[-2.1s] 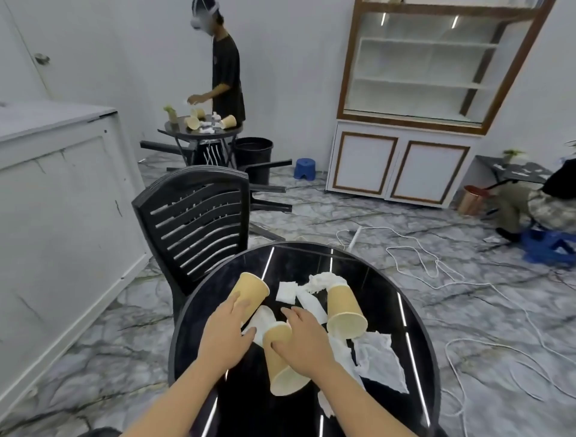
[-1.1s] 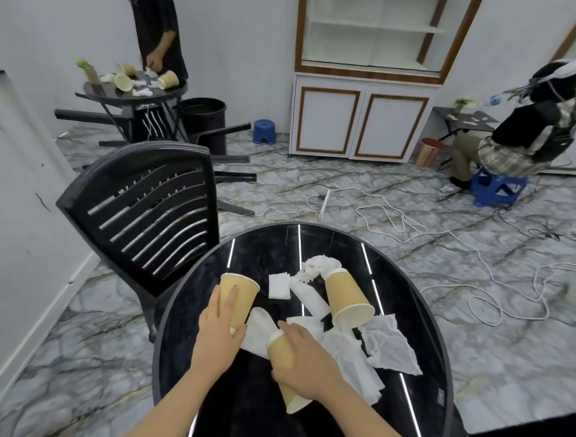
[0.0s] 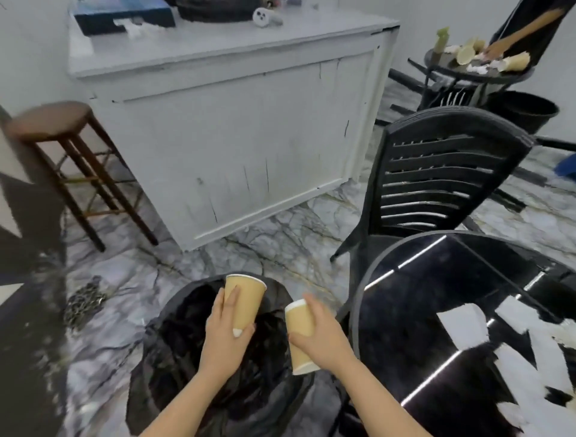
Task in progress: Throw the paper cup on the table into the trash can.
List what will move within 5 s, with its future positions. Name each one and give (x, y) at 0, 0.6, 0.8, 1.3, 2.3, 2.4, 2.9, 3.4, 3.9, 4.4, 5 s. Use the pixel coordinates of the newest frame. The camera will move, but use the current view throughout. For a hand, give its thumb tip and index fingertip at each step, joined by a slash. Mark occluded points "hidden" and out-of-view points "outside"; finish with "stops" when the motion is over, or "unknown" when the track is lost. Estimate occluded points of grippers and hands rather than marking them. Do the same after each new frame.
tan paper cup: (243, 302) (209, 366) (220, 382) stops
tan paper cup: (301, 337) (254, 371) (248, 377) stops
tan paper cup: outside outside outside outside outside outside outside outside (522, 330) (300, 314) (249, 369)
white tissue piece: (464, 325) (464, 325) (464, 325) (464, 325) (464, 325) (464, 325) (470, 333) (463, 325) (427, 300) (241, 309) (215, 362)
left hand: (252, 322)/(236, 284) (212, 377)/(179, 343) (203, 374)/(176, 343) (246, 327)/(224, 285) (535, 355)/(523, 298) (539, 356)/(526, 303) (507, 346)/(494, 308) (481, 326)/(489, 318) (445, 307)/(451, 287) (241, 314)/(238, 292) (213, 363)/(211, 347)
right hand: (287, 331)/(304, 287) (224, 364)/(252, 323) (233, 360)/(255, 320) (277, 324)/(307, 283) outside outside outside outside (516, 332)/(565, 291) (284, 320)/(302, 272) (234, 379)/(248, 340)

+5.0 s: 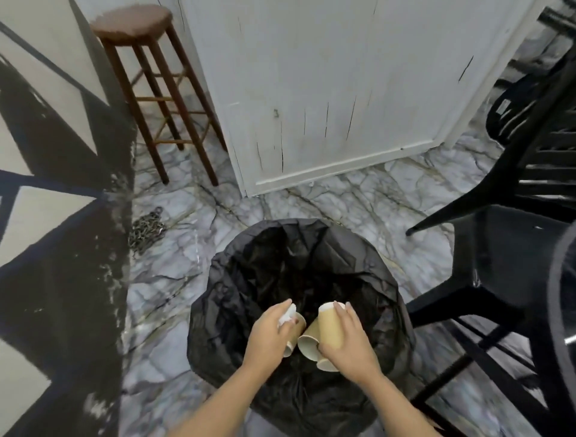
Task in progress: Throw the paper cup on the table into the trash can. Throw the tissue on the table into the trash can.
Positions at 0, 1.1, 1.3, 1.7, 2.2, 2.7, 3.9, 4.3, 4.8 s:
tan paper cup: (330, 333) hidden hidden hidden hidden hidden hidden (322, 342) (322, 342)
long crumpled white tissue: outside outside outside outside outside outside (573, 325) (265, 313) (267, 327)
wide wrinkled white tissue: outside outside outside outside outside outside outside (342, 307) (314, 332)
left hand: (292, 316)/(289, 296) outside outside unknown
right hand: (317, 341)/(334, 298) outside outside unknown

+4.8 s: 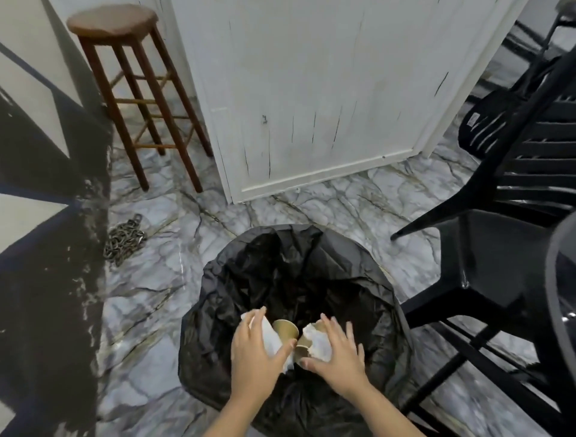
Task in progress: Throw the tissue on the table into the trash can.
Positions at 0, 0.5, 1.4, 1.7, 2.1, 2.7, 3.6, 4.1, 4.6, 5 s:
long crumpled white tissue: (269, 338) (300, 362) hidden hidden hidden hidden hidden hidden hidden hidden
wide wrinkled white tissue: (317, 341) (328, 313) hidden hidden hidden hidden hidden hidden hidden hidden
flat white tissue: outside outside outside outside outside outside outside outside (494, 286) (307, 315)
folded white tissue strip: outside outside outside outside outside outside outside outside (525, 290) (330, 318)
left hand: (293, 334)/(263, 305) (324, 287)/(303, 254) outside outside outside outside outside outside (471, 296)/(497, 278) (305, 319)/(314, 308)
right hand: (301, 354)/(321, 313) (360, 306)/(384, 263) outside outside outside outside outside outside (551, 305)/outside (344, 320)/(337, 316)

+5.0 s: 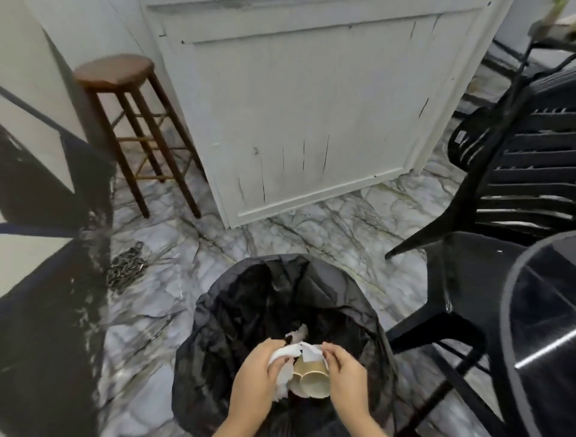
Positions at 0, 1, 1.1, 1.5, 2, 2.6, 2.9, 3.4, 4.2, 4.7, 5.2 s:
small square white tissue: outside outside outside outside outside outside outside outside (424, 289) (258, 346) (263, 350)
ragged crumpled white tissue: outside outside outside outside outside outside outside outside (504, 293) (316, 345) (294, 372)
left hand: (285, 354)/(292, 345) (377, 284)/(352, 236) (428, 283)/(400, 229) outside outside outside outside outside (457, 273)/(477, 269) (256, 329)/(268, 326) (261, 357)/(269, 355)
right hand: (323, 354)/(315, 351) (419, 313)/(452, 279) (493, 320)/(532, 283) outside outside outside outside outside (548, 293)/(534, 278) (321, 342)/(312, 327) (294, 372)/(290, 362)

